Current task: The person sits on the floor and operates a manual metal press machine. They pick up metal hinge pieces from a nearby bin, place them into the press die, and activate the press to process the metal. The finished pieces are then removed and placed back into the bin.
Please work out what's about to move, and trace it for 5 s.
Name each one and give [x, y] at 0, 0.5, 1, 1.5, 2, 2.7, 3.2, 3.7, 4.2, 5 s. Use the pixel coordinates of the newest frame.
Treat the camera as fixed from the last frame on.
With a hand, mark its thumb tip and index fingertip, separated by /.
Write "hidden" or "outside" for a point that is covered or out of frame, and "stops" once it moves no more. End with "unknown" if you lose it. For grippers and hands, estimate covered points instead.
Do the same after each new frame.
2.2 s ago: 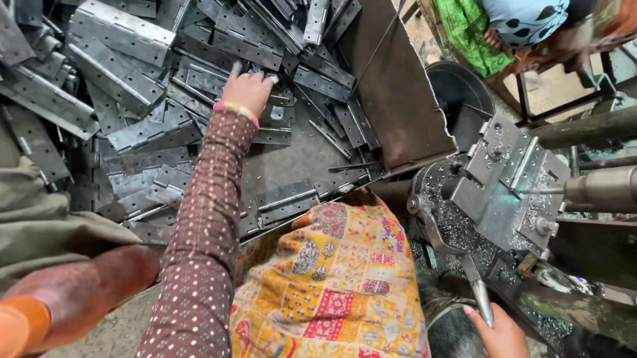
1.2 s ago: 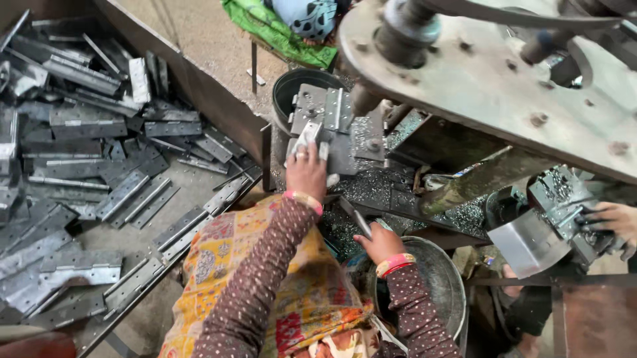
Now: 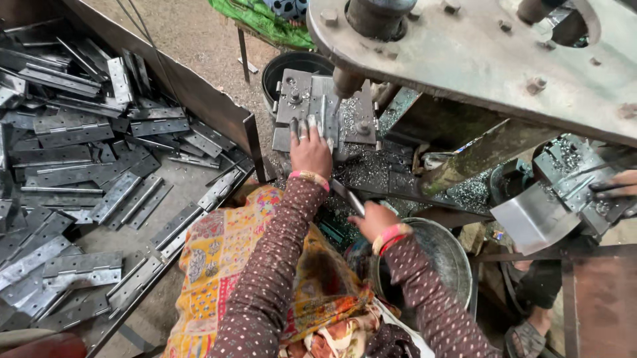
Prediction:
metal press lever handle: [352, 201] [349, 198] [349, 198] [350, 204] [359, 202] [359, 202] [354, 203] [346, 212] stops
steel hinge: [322, 114] [322, 108] [320, 100] [322, 96] [341, 164] [318, 137] [323, 132] [324, 124] [324, 118] [327, 96]
left hand: [322, 143]/[316, 139] [320, 140]/[318, 141] [317, 136]/[314, 137] [317, 127]/[315, 129] [332, 180]/[332, 173] [319, 149]/[314, 144] [321, 160]/[319, 160] [318, 155]/[316, 151] [320, 153]/[317, 148] [322, 134]/[319, 137]
right hand: [352, 224]/[368, 219] [349, 219]/[367, 213] [346, 222]/[366, 215] [345, 220]/[365, 216] [369, 189]/[390, 177] [368, 189]/[387, 178] [357, 199]/[379, 188] [348, 232]/[362, 225] stops

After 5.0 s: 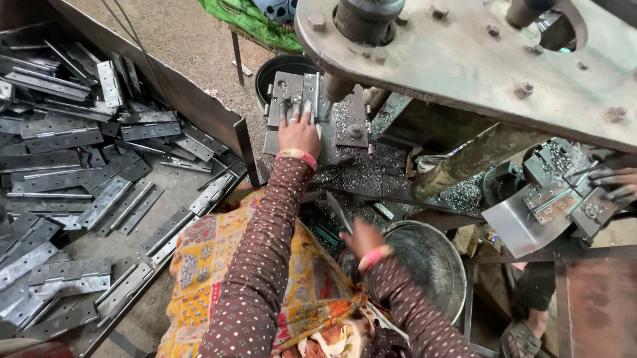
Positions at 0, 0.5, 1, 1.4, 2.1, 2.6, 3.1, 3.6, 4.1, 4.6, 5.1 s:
steel hinge: [104, 202] [104, 202] [114, 203] [115, 196] [312, 148] [312, 134] [311, 123] [310, 112] [309, 101] [318, 144] [316, 129]
left hand: [313, 135]/[310, 138] [221, 162]/[217, 148] [96, 210]/[91, 186] [117, 205]/[113, 186] [327, 172]/[306, 158] [310, 162]/[308, 153] [310, 154]/[306, 149] [312, 146]/[308, 144] [305, 135]/[302, 138] [321, 180]/[317, 169] [325, 155]/[321, 152]
right hand: [341, 232]/[356, 228] [345, 221]/[364, 218] [348, 228]/[365, 227] [348, 230]/[363, 226] [338, 233]/[359, 226] [338, 241]/[351, 238] [335, 241]/[349, 237] [335, 242]/[349, 241] [337, 241]/[351, 241] [351, 196]/[371, 186] [356, 198]/[377, 187]

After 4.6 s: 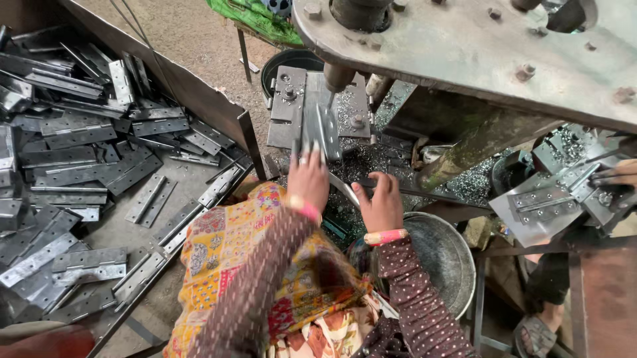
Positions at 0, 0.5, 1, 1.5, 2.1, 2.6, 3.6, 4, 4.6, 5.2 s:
metal press lever handle: [347, 192] [347, 192] [350, 195] [342, 215] [343, 215] [341, 214] [351, 201] [356, 205] [349, 209] [349, 205]
steel hinge: [322, 134] [319, 117] [307, 125] [318, 126] [318, 116] [316, 102] [317, 95] stops
steel hinge: [131, 173] [131, 173] [131, 173] [131, 173] [131, 173] [131, 173] [131, 173] [131, 168] [173, 132] [319, 147]
left hand: [324, 169]/[321, 158] [328, 143]/[324, 140] [299, 150]/[295, 136] [317, 150]/[313, 146] [315, 147]/[312, 142] [317, 139]/[315, 138] [176, 174]/[160, 162] [125, 160]/[122, 140] [172, 151]/[169, 130] [325, 178]/[315, 171]
right hand: [354, 184]/[374, 175] [358, 185]/[380, 176] [355, 188]/[375, 179] [339, 231]/[354, 219] [343, 234]/[356, 232] [340, 230]/[355, 228] [351, 218]/[369, 215] [354, 222]/[369, 222] [345, 225]/[362, 222] [343, 223]/[364, 218]

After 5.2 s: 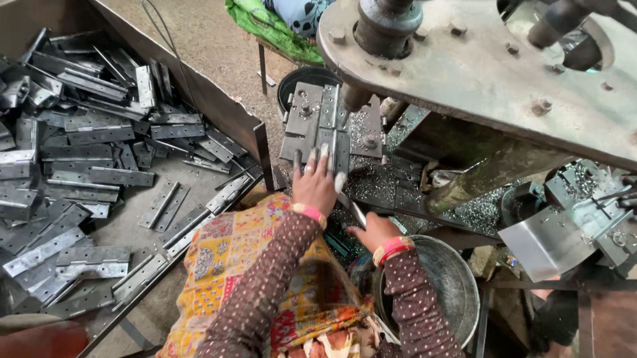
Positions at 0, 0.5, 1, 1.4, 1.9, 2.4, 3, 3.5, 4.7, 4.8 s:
metal press lever handle: [356, 212] [347, 221] [347, 225] [349, 219] [354, 215] [354, 213] [351, 204] [356, 209] [354, 207] [352, 214]
steel hinge: [334, 107] [332, 92] [333, 90] [335, 83] hidden hidden hidden hidden hidden hidden
steel hinge: [331, 151] [329, 136] [330, 134] [332, 122] [334, 113] [333, 104] [332, 147] [323, 140] [330, 127] [329, 119]
left hand: [335, 183]/[326, 175] [326, 161]/[322, 155] [323, 166]/[321, 161] [328, 152]/[322, 148] [332, 142]/[329, 138] [327, 133]/[324, 134] [335, 181]/[329, 172] [342, 149]/[338, 142] [325, 154]/[323, 148] [326, 145]/[323, 141]
right hand: [349, 229]/[371, 226] [346, 242]/[361, 240] [344, 243]/[358, 245] [347, 241]/[366, 239] [351, 235]/[366, 230] [350, 233]/[369, 231] [359, 200]/[379, 194] [365, 200]/[384, 192] [353, 227]/[371, 219] [352, 235]/[365, 227]

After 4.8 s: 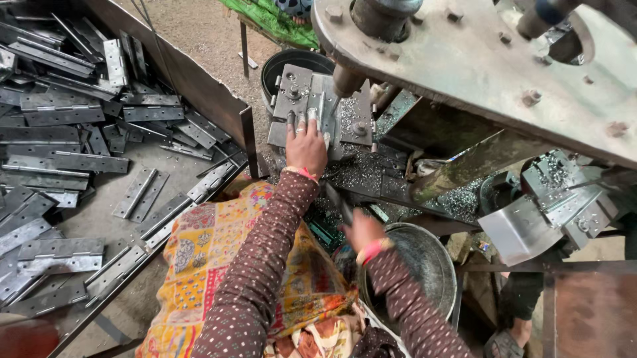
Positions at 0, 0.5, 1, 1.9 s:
metal press lever handle: [343, 209] [345, 210] [346, 210] [365, 221]
steel hinge: [320, 113] [323, 114] [324, 102] [345, 103]
left hand: [319, 140]/[315, 135] [321, 145]/[318, 141] [319, 136]/[317, 136] [175, 117]/[171, 94]
right hand: [343, 230]/[356, 221] [342, 229]/[360, 224] [343, 229]/[361, 224] [363, 240]/[381, 240]

